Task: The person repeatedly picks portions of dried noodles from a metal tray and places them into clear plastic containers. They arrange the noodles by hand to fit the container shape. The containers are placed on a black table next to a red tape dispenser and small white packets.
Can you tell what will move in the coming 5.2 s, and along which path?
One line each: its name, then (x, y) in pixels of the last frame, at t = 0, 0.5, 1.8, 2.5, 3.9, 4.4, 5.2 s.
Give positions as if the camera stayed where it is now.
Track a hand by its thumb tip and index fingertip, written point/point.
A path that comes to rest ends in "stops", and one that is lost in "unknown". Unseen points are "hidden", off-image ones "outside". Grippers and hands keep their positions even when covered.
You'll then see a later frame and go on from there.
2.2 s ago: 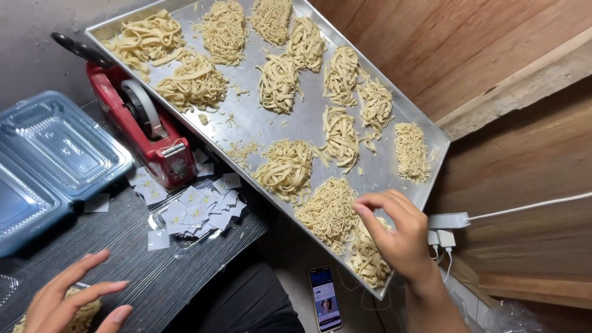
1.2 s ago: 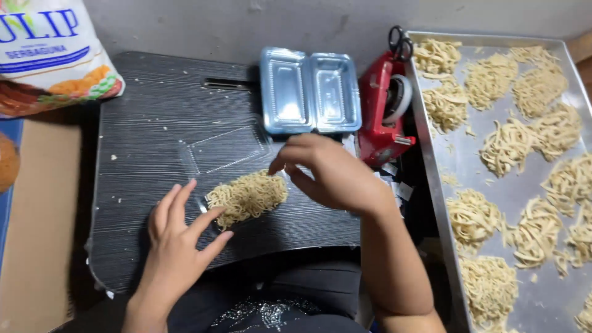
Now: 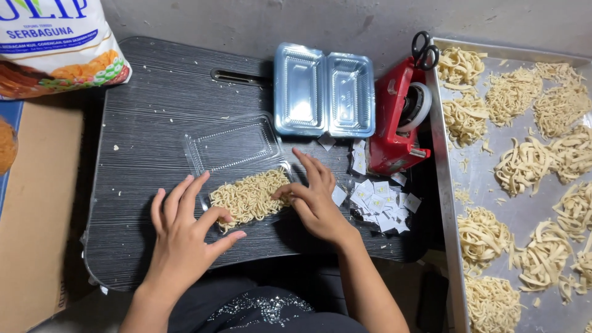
clear plastic clamshell container: (242, 174) (242, 175) (223, 189) (223, 199) (212, 186) stops
portion of thin dried noodles: (251, 197) (251, 200) (229, 213) (222, 212) (231, 208) stops
left hand: (243, 237)/(226, 227) (245, 248)/(240, 216) (187, 188)/(160, 160) (172, 181)/(176, 159) (248, 208)/(237, 205) (236, 198)/(232, 199) (231, 208)/(227, 208)
right hand: (291, 198)/(274, 202) (283, 212)/(261, 214) (294, 228)/(269, 202) (235, 242)/(230, 230) (253, 198)/(259, 187) (252, 196)/(256, 184) (238, 206)/(241, 206)

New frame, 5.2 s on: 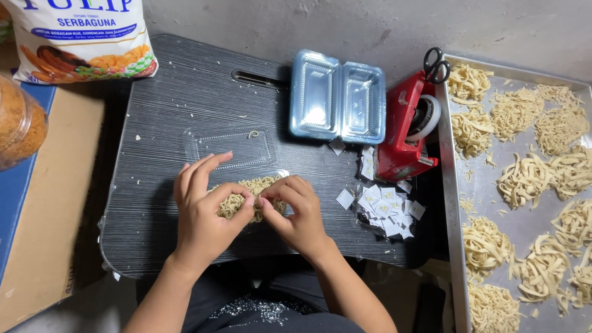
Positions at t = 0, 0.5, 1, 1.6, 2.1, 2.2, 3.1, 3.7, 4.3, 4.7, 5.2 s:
clear plastic clamshell container: (235, 172) (235, 172) (235, 172) (235, 172) (238, 181) (238, 181) (236, 181) (240, 186) (251, 200) (246, 201) (246, 199)
left hand: (250, 200)/(246, 200) (247, 197)/(251, 195) (207, 197)/(213, 178) (198, 190)/(189, 167) (198, 185)/(186, 157) (198, 185)/(186, 157) (196, 186)/(172, 150) (193, 186)/(173, 152) (203, 188)/(201, 164) (204, 188)/(204, 166) (206, 191)/(204, 169)
right hand: (257, 198)/(260, 199) (270, 198)/(266, 192) (255, 144)/(256, 133) (263, 152)/(266, 142) (259, 143)/(260, 137) (259, 141)/(258, 137) (266, 193)/(262, 183) (244, 247)/(243, 217) (232, 237)/(241, 232) (262, 217)/(260, 208) (261, 235)/(267, 215)

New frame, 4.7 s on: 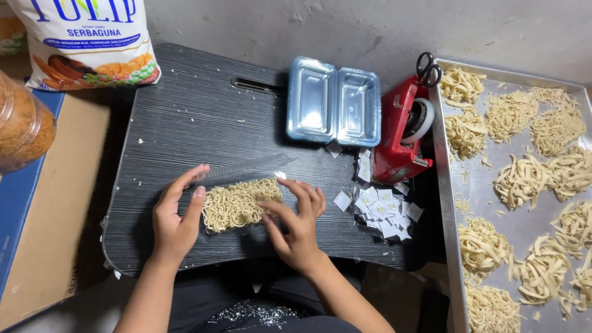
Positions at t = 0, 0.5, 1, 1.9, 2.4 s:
clear plastic clamshell container: (240, 197) (241, 196) (242, 199) (245, 205) (259, 205)
portion of thin dried noodles: (241, 204) (242, 205) (242, 205) (243, 208) (254, 207)
left hand: (202, 188)/(202, 167) (204, 191)/(202, 169) (206, 192)/(205, 171) (192, 223)/(215, 205) (247, 239)/(235, 213)
right hand: (259, 216)/(256, 207) (257, 234)/(264, 215) (258, 241)/(263, 218) (311, 197)/(309, 182) (408, 177)/(426, 159)

